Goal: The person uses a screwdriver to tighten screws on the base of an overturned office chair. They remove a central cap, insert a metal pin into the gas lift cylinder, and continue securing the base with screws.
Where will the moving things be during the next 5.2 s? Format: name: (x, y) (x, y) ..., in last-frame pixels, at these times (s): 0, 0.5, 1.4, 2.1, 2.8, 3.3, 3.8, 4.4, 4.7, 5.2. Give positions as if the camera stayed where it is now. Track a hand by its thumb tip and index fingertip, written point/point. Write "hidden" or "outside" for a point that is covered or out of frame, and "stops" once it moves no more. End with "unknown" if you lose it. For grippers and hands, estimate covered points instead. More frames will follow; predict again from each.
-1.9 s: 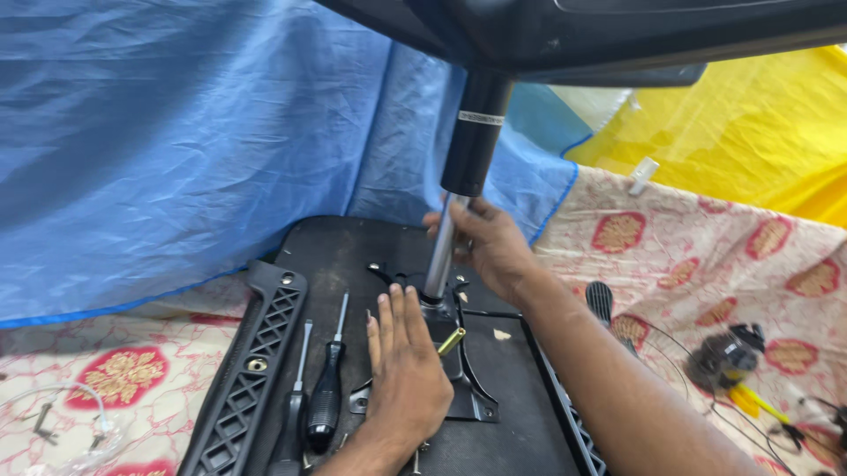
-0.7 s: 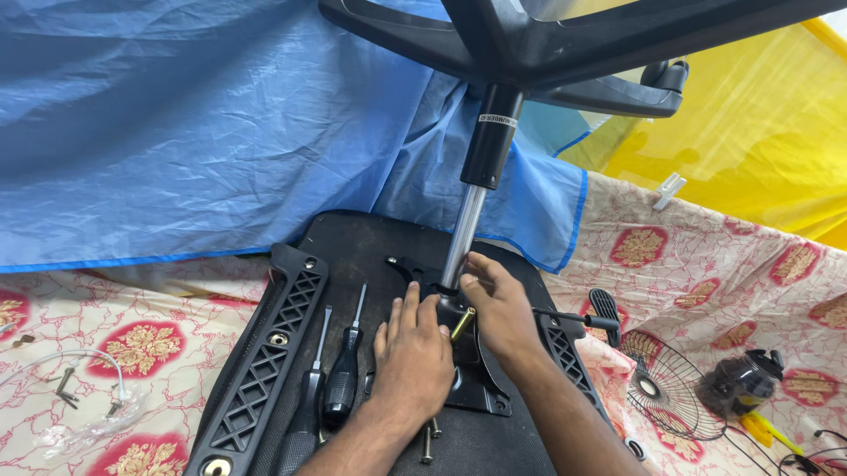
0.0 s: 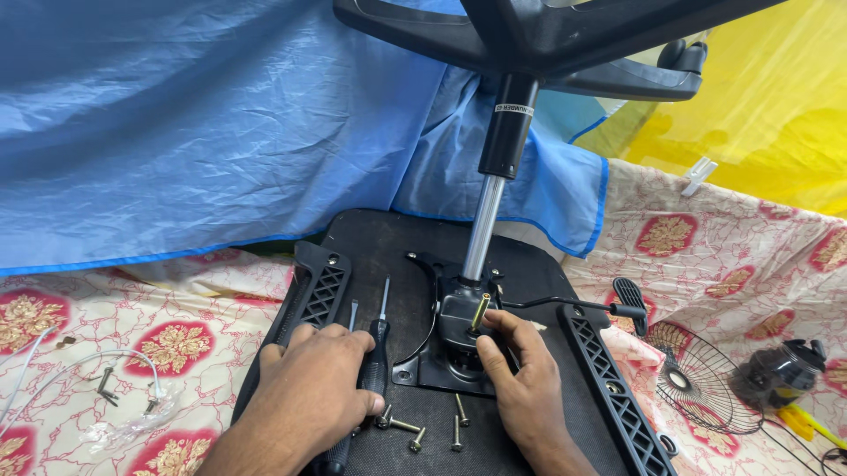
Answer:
black-handled Phillips screwdriver: (376, 352) (383, 338) (369, 313) (364, 301) (369, 305) (392, 315) (413, 273) (441, 289) (582, 223) (577, 208)
left hand: (381, 405)/(368, 347) (387, 399)/(370, 341) (361, 339)/(346, 316) (349, 312)/(339, 304) (366, 314)/(346, 295) (398, 346)/(371, 328) (402, 302)/(408, 286) (423, 302)/(431, 312) (414, 265)/(408, 257) (469, 204)/(486, 223)
right hand: (483, 340)/(489, 312) (464, 336)/(478, 316) (527, 310)/(512, 304) (509, 331)/(503, 326) (467, 354)/(477, 317) (421, 371)/(417, 337) (406, 323)/(406, 269) (418, 314)/(433, 267) (571, 224)/(608, 197) (566, 206)/(615, 167)

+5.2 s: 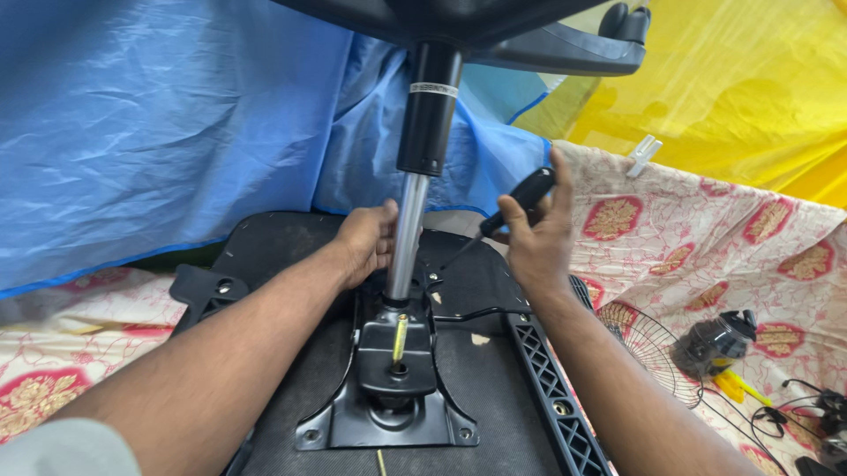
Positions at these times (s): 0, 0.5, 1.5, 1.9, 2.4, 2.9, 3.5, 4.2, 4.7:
black-handled Phillips screwdriver: (512, 206) (511, 211) (488, 196) (481, 196) (475, 190) (469, 197) (466, 188) (465, 192) (474, 192)
left hand: (392, 203)/(414, 224) (481, 240)/(484, 239) (449, 295)/(436, 254) (451, 296)/(427, 241) (448, 297)/(423, 243) (458, 294)/(424, 241) (453, 296)/(422, 245) (449, 296)/(427, 241) (449, 296)/(430, 247)
right hand: (501, 202)/(554, 151) (492, 212)/(535, 164) (470, 203)/(510, 150) (462, 200)/(495, 149) (471, 180)/(477, 150) (491, 157)/(477, 160) (475, 156)/(474, 140) (477, 168)/(473, 148) (481, 166)/(487, 147)

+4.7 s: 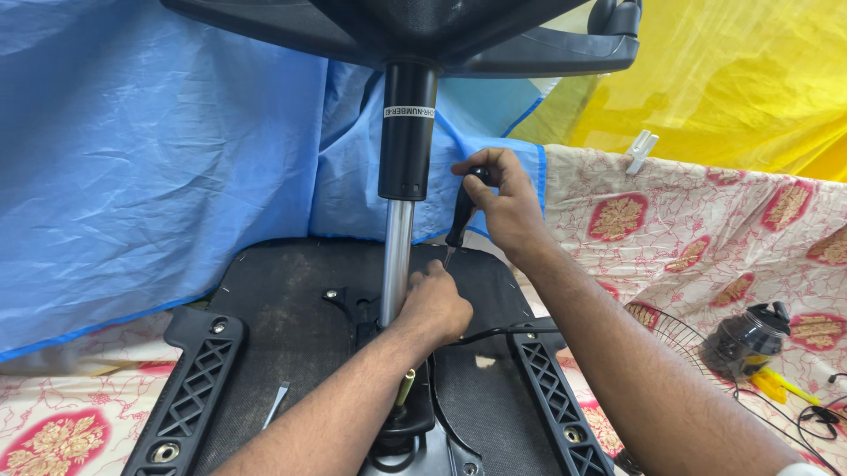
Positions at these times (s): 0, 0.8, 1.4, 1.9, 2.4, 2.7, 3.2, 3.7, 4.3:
right hand: (468, 181)/(473, 162) (477, 185)/(461, 163) (476, 178)/(456, 165) (463, 188)/(479, 161) (451, 196)/(476, 171) (461, 195)/(461, 164) (459, 194)/(461, 167) (459, 185)/(471, 159) (477, 186)/(480, 169)

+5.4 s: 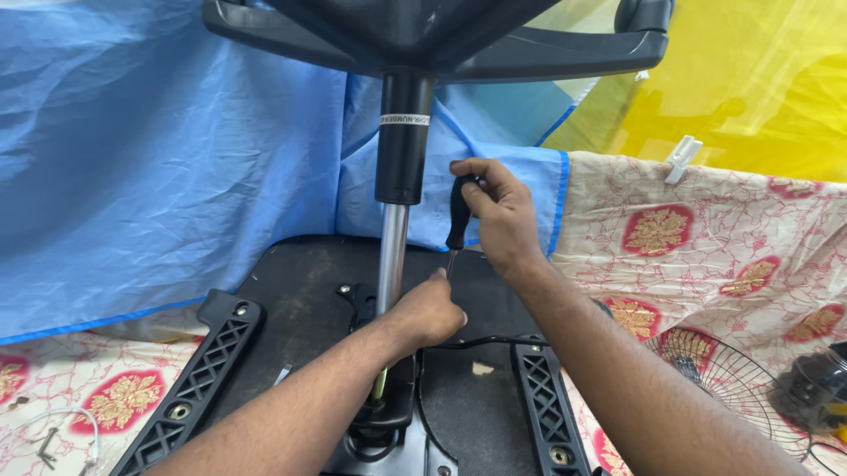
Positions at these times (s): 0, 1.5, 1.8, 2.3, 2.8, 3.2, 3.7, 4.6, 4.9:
black-handled Phillips screwdriver: (459, 214) (464, 213) (472, 217) (461, 212) (456, 220) (454, 215) (465, 218) (480, 219) (477, 226)
left hand: (451, 319)/(435, 268) (452, 310)/(428, 271) (452, 309)/(427, 271) (459, 311)/(431, 268) (462, 309)/(429, 271) (464, 308)/(429, 269) (465, 302)/(430, 274) (462, 309)/(426, 275) (462, 309)/(426, 275)
right hand: (462, 187)/(456, 171) (467, 186)/(467, 166) (477, 178)/(477, 168) (464, 181)/(464, 166) (460, 186)/(462, 178) (460, 188)/(450, 171) (471, 190)/(473, 173) (486, 196)/(498, 167) (484, 207)/(488, 183)

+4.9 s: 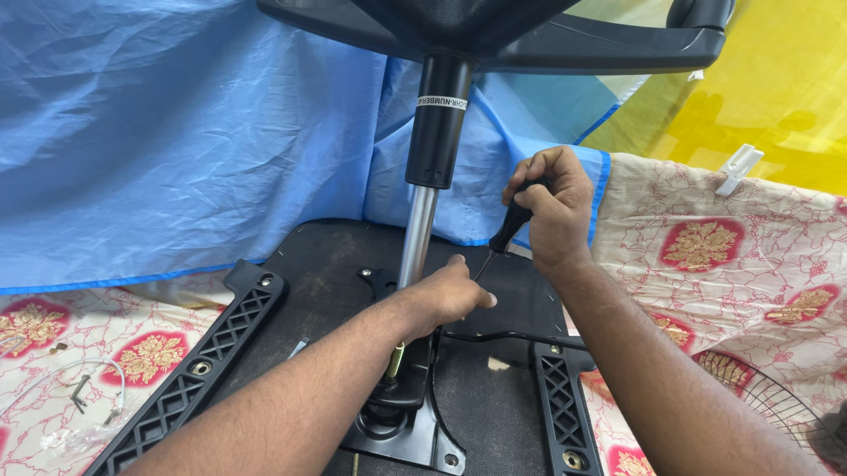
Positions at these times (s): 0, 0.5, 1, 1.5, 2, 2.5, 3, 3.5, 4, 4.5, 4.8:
black-handled Phillips screwdriver: (515, 217) (508, 210) (498, 202) (489, 200) (507, 207) (501, 201) (501, 204) (490, 203) (494, 200) (491, 197) (485, 200)
left hand: (490, 302)/(456, 265) (491, 300)/(458, 266) (493, 301)/(461, 264) (498, 298)/(479, 254) (492, 296)/(464, 253) (491, 299)/(467, 254) (478, 302)/(466, 255) (473, 304)/(462, 249) (473, 307)/(470, 255) (479, 311)/(468, 258) (480, 312)/(469, 259)
right hand: (524, 199)/(532, 173) (515, 191)/(520, 166) (494, 176)/(495, 155) (494, 183)/(491, 149) (507, 189)/(529, 164) (502, 177)/(521, 165) (521, 181)/(506, 161) (502, 172)/(501, 159) (491, 170)/(508, 155) (499, 168)/(509, 154) (489, 172)/(502, 155)

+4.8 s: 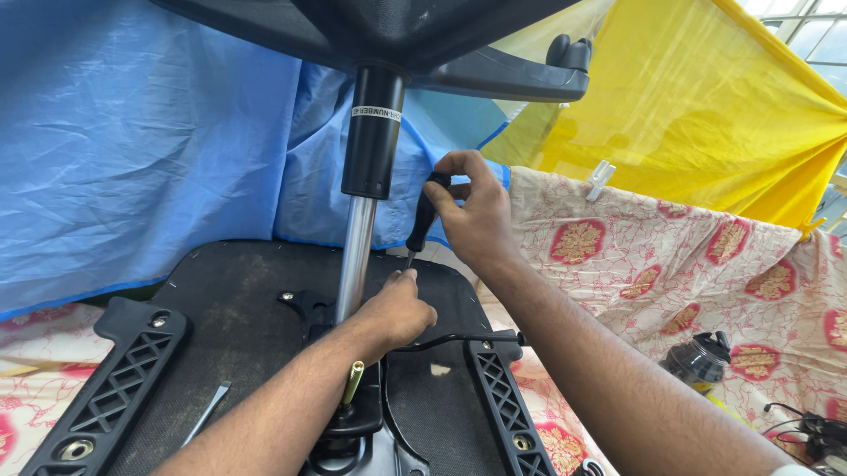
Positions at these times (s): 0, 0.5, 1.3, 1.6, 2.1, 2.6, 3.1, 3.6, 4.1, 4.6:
black-handled Phillips screwdriver: (425, 213) (423, 216) (418, 220) (415, 219) (413, 219) (396, 218) (400, 222) (420, 221) (426, 221) (433, 220)
left hand: (424, 324)/(403, 272) (429, 324)/(411, 274) (436, 303)/(421, 278) (434, 293)/(432, 283) (159, 115)/(181, 99) (88, 132)/(105, 111) (125, 132)/(134, 110) (200, 120)/(203, 97) (237, 106)/(234, 82) (431, 272)/(426, 254)
right hand: (428, 186)/(439, 169) (420, 190)/(438, 181) (419, 192)/(425, 179) (423, 192)/(425, 176) (422, 194)/(423, 178) (403, 190)/(401, 175) (409, 196)/(409, 180) (430, 196)/(432, 180) (435, 199)/(440, 183) (438, 205)/(453, 193)

